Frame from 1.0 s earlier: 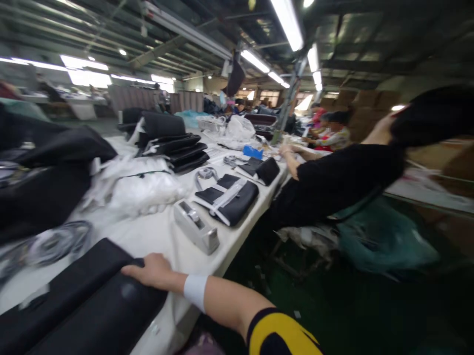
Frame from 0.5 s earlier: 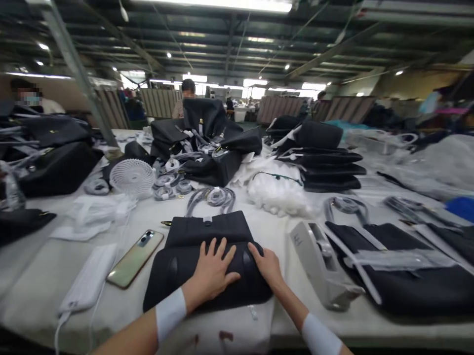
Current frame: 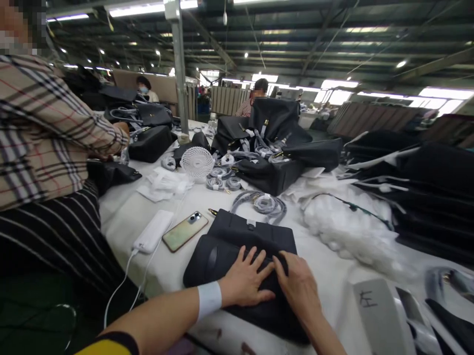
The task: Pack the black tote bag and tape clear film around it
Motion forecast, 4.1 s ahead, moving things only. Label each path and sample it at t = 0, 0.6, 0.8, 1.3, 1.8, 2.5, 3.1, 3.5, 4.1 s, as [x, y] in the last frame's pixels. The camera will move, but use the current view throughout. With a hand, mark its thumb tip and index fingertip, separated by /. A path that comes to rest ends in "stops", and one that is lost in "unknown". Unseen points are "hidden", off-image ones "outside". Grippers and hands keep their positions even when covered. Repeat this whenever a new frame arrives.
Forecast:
black tote bag: [243, 271] [245, 268] [246, 271] [248, 271] [247, 273] [245, 267] [247, 262] stops
clear film strip: hidden hidden hidden hidden hidden hidden [370, 239] [393, 216] outside
left hand: [276, 298]/[275, 263] [226, 232]/[218, 216] [228, 224]/[218, 219] [248, 246]/[248, 226] [262, 283]/[260, 254] [260, 285]/[263, 259] [251, 275]/[262, 258] [259, 284]/[264, 257] [261, 284]/[263, 256]
right hand: [278, 261]/[280, 257] [270, 261]/[268, 259] [269, 261]/[268, 259] [271, 261]/[270, 260] [282, 242]/[294, 244] [315, 239]/[317, 239] [361, 233]/[371, 238] unknown

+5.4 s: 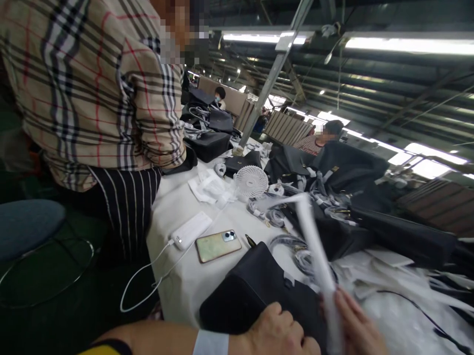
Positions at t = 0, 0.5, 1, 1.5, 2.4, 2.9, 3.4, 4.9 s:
black tote bag: [256, 301] [264, 298] [275, 308] [275, 336] [277, 345] [276, 328] [271, 336] hidden
clear film strip: [317, 251] [229, 263] [226, 254] [223, 246] stops
left hand: outside/[299, 343] outside/[298, 339] outside/[289, 342] outside/[276, 326] outside/[275, 322] outside/[274, 322] [301, 350]/[270, 323] unknown
right hand: [332, 294]/[328, 287] [294, 322]/[283, 311] unknown

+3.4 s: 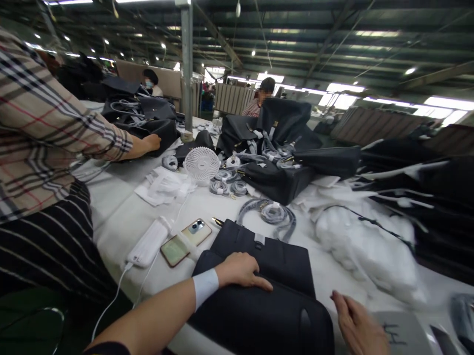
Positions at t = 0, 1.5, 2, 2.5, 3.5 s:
black tote bag: [261, 288] hidden hidden [257, 268] [265, 275]

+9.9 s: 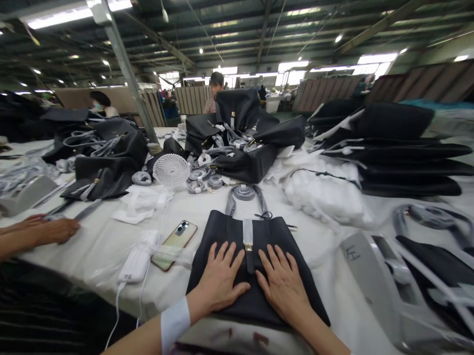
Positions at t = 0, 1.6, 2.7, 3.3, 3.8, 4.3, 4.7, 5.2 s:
white foam sheet: hidden hidden [325, 156] [320, 265] [332, 286] [329, 244] [302, 245] [308, 249]
right hand: [259, 270]/[260, 252] [331, 216]/[328, 211] [340, 154]/[351, 148] [339, 279]/[331, 268] [366, 321]/[363, 316] [337, 257]/[331, 260] [309, 269]/[307, 274] [316, 289]/[320, 302]

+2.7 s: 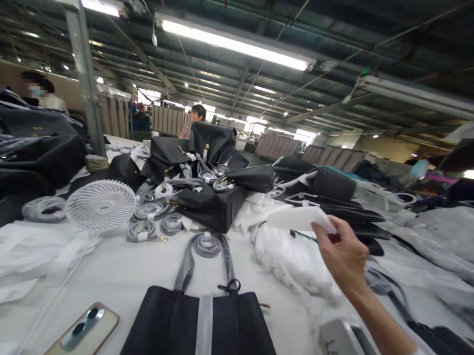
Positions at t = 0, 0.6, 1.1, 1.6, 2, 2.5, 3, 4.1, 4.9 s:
black tote bag: [201, 329] [201, 329] [201, 329] outside outside outside outside outside outside
white foam sheet: [300, 219] outside outside outside [276, 351] [282, 354] outside [258, 331] outside
right hand: [317, 223]/[323, 215] outside outside outside outside outside outside outside [251, 350]/outside

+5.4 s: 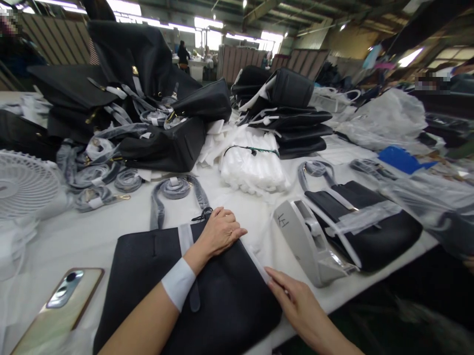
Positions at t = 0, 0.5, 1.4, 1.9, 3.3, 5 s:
black tote bag: [191, 291] [188, 296] [199, 294] [205, 288] [199, 247] [203, 238]
white foam sheet: [257, 261] [258, 264] [249, 254] hidden hidden hidden
left hand: [244, 228]/[239, 234] [245, 229]/[238, 234] [246, 231]/[239, 231] [247, 233]/[237, 233] [157, 324]/[147, 287] unknown
right hand: [269, 277]/[259, 273] [265, 290]/[271, 304] [248, 280]/[255, 265] [255, 265]/[247, 257] unknown

